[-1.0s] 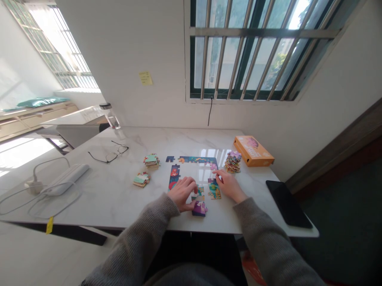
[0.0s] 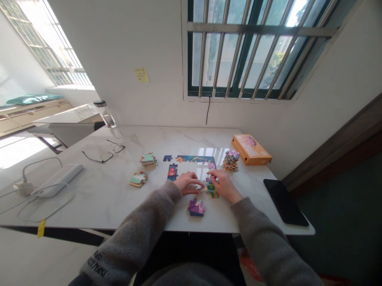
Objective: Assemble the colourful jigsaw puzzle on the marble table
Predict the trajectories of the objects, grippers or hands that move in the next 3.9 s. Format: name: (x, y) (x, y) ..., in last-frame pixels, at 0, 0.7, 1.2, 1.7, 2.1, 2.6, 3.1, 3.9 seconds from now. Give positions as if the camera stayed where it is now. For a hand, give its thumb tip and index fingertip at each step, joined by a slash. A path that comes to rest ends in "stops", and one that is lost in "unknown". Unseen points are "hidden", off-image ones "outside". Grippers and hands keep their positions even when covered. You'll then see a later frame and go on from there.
purple puzzle piece: (196, 207) (196, 207) (196, 207) (196, 207) (196, 207) (197, 212) (195, 216) (195, 216)
left hand: (200, 193)/(203, 188) (201, 199)/(206, 194) (200, 197)/(206, 195) (200, 196)/(206, 194) (193, 219)/(197, 201) (192, 223)/(196, 211) (190, 227)/(194, 215) (189, 227)/(193, 215)
right hand: (212, 176)/(206, 175) (211, 192)/(208, 192) (212, 198)/(207, 194) stops

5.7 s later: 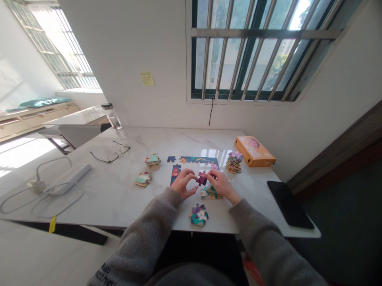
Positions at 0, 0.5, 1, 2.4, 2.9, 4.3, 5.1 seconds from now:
purple puzzle piece: (202, 179) (201, 180) (206, 175) (217, 175) stops
green and yellow puzzle corner section: (214, 193) (214, 193) (214, 193) (222, 191) (222, 190) stops
left hand: (196, 186)/(198, 181) (197, 186)/(199, 179) (204, 181)/(203, 178) (218, 201)/(219, 188) (218, 199)/(219, 185) (221, 198)/(220, 179) (195, 198)/(193, 194)
right hand: (206, 174)/(207, 180) (212, 172)/(208, 174) (215, 182)/(212, 171) (219, 175)/(217, 172) (220, 175)/(217, 174) (221, 177)/(216, 174) (222, 194)/(219, 183)

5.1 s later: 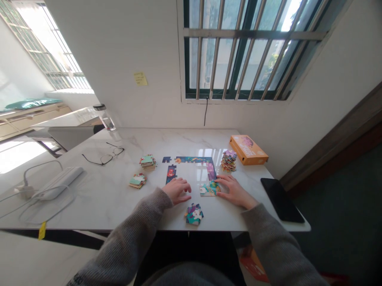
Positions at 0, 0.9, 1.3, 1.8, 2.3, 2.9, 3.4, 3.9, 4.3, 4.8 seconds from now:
teal and white puzzle piece: (195, 213) (193, 207) (196, 188) stops
pink and teal puzzle piece: hidden hidden (194, 213) (194, 213) (194, 213) (194, 213) (194, 213) (194, 212) (198, 199) (198, 187)
left hand: (190, 197)/(189, 194) (192, 216)/(194, 203) (196, 195)/(198, 186) (195, 196)/(199, 191) (197, 197)/(200, 192) (197, 196)/(199, 189) (194, 188)/(197, 185) (194, 186)/(196, 185) (196, 188)/(197, 184) (197, 195)/(200, 181)
right hand: (217, 192)/(214, 182) (217, 190)/(215, 182) (217, 189)/(214, 182) (216, 189)/(214, 181) (216, 189)/(214, 182) (215, 194)/(213, 182) (203, 207)/(200, 201) (196, 224)/(194, 215) (201, 206)/(200, 193) (200, 194)/(201, 181)

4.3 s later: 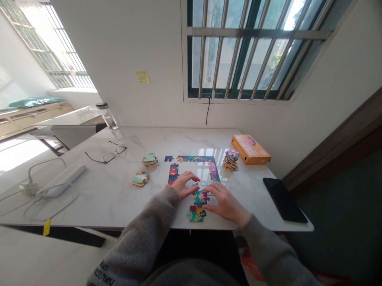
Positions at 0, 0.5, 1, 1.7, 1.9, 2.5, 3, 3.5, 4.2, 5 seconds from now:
pink and teal puzzle piece: (201, 198) (201, 186) (190, 184) (190, 189) stops
red and blue puzzle strip: (173, 175) (173, 175) (173, 175) (173, 175) (173, 175) (170, 183) (170, 179) stops
left hand: (199, 186)/(199, 182) (200, 194)/(202, 180) (186, 188)/(190, 177) (185, 194)/(189, 183) (186, 194)/(188, 184) (175, 195)/(178, 184) (170, 198)/(178, 185) (168, 195)/(176, 181) (168, 193)/(175, 184) (192, 222)/(195, 212)
right hand: (204, 205)/(203, 192) (203, 193)/(204, 180) (206, 177)/(203, 176) (199, 190)/(195, 191) stops

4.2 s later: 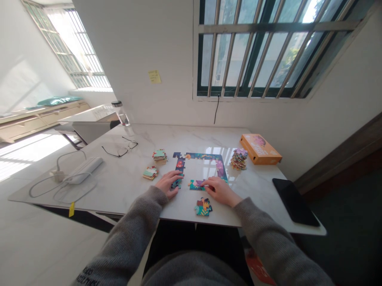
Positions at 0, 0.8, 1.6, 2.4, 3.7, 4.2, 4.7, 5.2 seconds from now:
yellow and green puzzle piece: (204, 207) (204, 206) (187, 184) stops
left hand: (176, 188)/(183, 179) (199, 216)/(202, 206) (183, 188)/(189, 183) (177, 189)/(186, 181) (181, 189)/(186, 179) (186, 188)/(189, 186) (187, 188)/(191, 188) (184, 184)/(188, 178)
right hand: (206, 187)/(202, 188) (206, 188)/(202, 187) (206, 188)/(203, 188) (206, 188)/(202, 188) (206, 188)/(203, 188) (206, 188)/(203, 188) (206, 188)/(203, 188) (216, 182)/(212, 179)

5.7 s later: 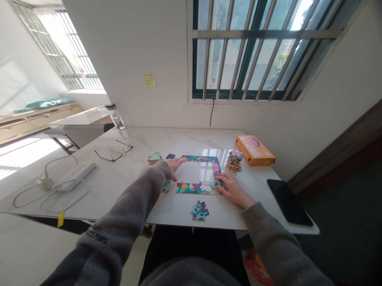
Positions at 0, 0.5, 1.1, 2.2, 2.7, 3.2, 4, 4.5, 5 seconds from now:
blue leaf-patterned puzzle piece: (200, 211) (200, 211) (200, 211) (200, 211) (200, 211) (200, 211) (184, 190) (175, 185) (174, 187)
red and blue puzzle strip: (167, 186) (167, 186) (167, 186) (167, 186) (167, 186) (167, 186) (167, 186) (170, 168) (170, 169)
left hand: (177, 179)/(185, 161) (181, 182)/(187, 161) (185, 183)/(191, 163) (191, 188)/(196, 169) (192, 191)/(192, 181) (196, 224)/(199, 207) (181, 196)/(183, 190) (172, 190)/(177, 181) (172, 192)/(179, 186)
right hand: (218, 186)/(215, 179) (219, 185)/(215, 180) (219, 194)/(217, 181) (223, 192)/(220, 180) (222, 191)/(219, 180) (222, 191)/(220, 180) (222, 188)/(220, 178) (224, 184)/(221, 176) (200, 187)/(196, 186)

